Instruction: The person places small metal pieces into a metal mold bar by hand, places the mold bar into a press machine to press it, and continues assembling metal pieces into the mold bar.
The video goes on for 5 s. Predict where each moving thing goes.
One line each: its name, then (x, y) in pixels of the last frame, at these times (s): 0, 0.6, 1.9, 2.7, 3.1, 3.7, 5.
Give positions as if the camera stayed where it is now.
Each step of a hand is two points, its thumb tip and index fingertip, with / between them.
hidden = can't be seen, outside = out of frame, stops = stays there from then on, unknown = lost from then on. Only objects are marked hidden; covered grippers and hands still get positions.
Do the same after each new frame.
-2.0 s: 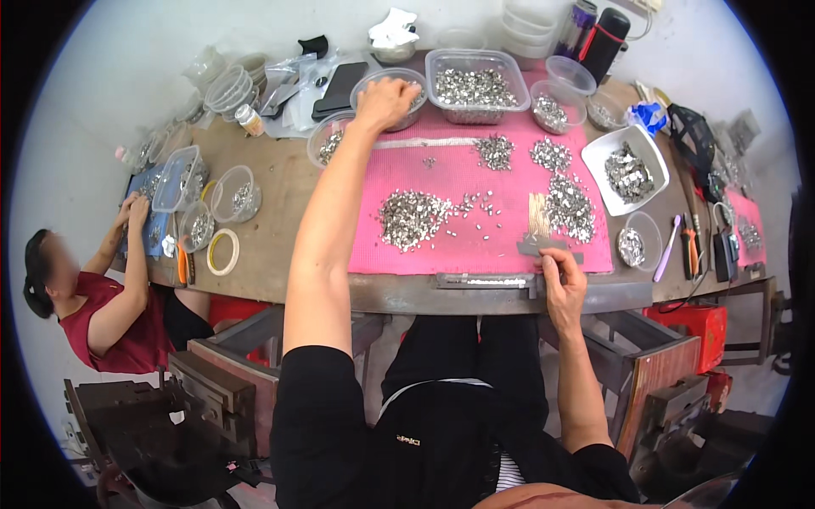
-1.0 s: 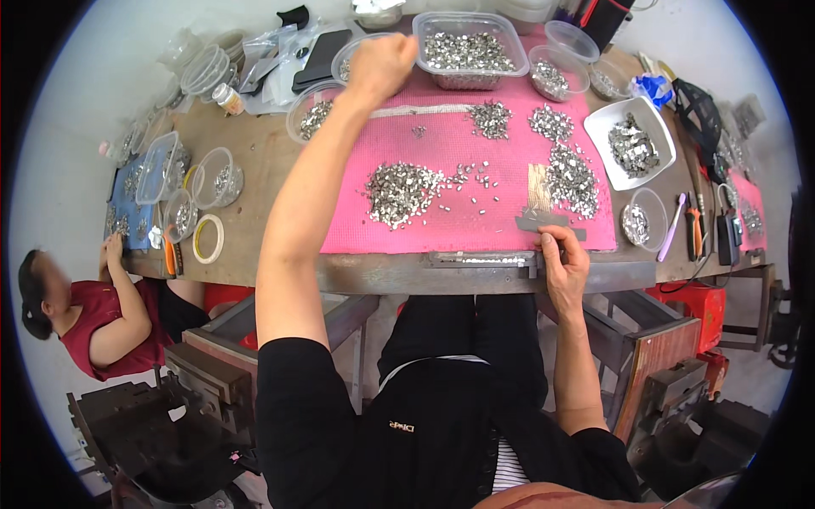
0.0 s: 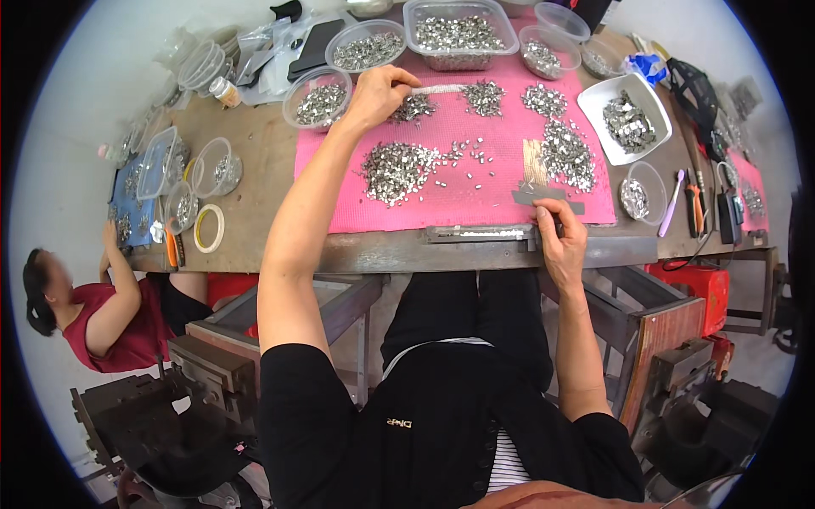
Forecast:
left hand: (409, 89)/(415, 83) (478, 174)/(490, 177) (375, 109)/(378, 103) (455, 201)/(452, 194) (454, 198)/(451, 190) (472, 221)/(471, 216) (370, 105)/(370, 106)
right hand: (538, 207)/(536, 202) (540, 207)/(536, 200) (465, 186)/(471, 182) (477, 230)/(484, 224) (480, 217)/(481, 214) (490, 192)/(499, 187) (498, 193)/(497, 187)

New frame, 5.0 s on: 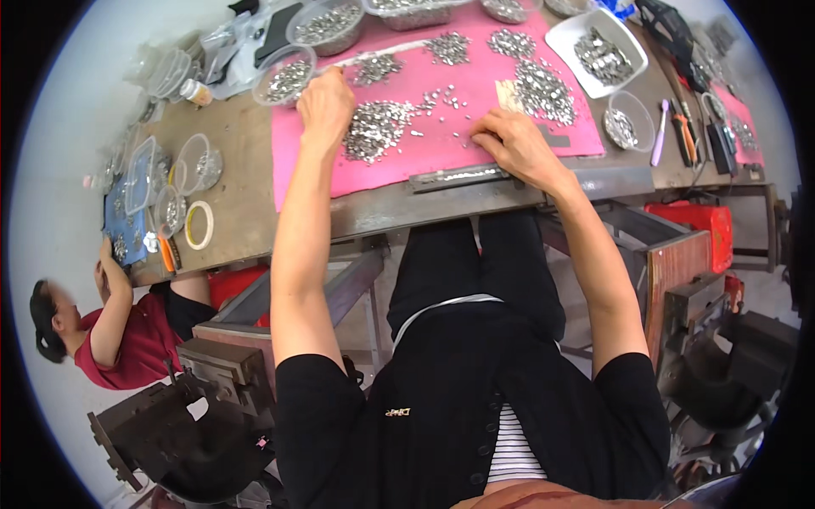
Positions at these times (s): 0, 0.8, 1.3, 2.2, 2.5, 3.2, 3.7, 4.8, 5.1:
metal mold bar: (465, 177) (465, 177) (465, 177) (465, 177) (465, 177) (465, 177) (465, 177) (468, 176) (584, 201)
left hand: (338, 75)/(339, 77) (449, 163)/(448, 158) (463, 173)/(461, 165) (369, 86)/(362, 83) (374, 88)/(364, 86) (447, 136)/(440, 133) (445, 138)/(442, 131) (428, 194)/(415, 167) (522, 178)/(531, 157)
right hand: (478, 137)/(476, 132) (482, 170)/(482, 162) (482, 174)/(481, 166) (399, 74)/(403, 65) (397, 59)/(401, 59) (490, 144)/(495, 138) (486, 167)/(490, 160) (516, 195)/(513, 156) (602, 244)/(624, 215)

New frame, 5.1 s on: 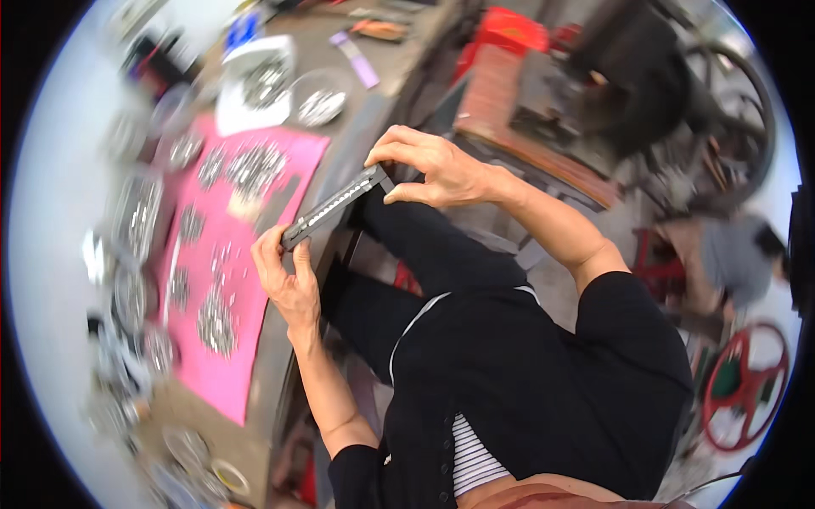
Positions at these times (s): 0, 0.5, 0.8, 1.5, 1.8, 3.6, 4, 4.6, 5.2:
metal mold bar: (335, 205) (545, 99) (547, 94) (551, 98) (552, 96) (545, 98) (548, 104) (308, 234) (281, 271)
black press handwheel: (713, 121) (713, 121) (713, 121) (716, 137) (719, 140) hidden (706, 143) stops
left hand: (303, 240)/(287, 225) (511, 73)/(515, 66) (536, 75)/(542, 65) (557, 137)/(539, 85) (564, 134)/(550, 84) (544, 85)/(546, 56) (535, 110)/(537, 93) (307, 258)/(285, 249) (289, 286)/(268, 274)
right hand: (393, 197)/(375, 163) (557, 137)/(576, 124) (535, 132)/(559, 123) (724, 189)/(728, 195) (765, 131)/(758, 133) unknown

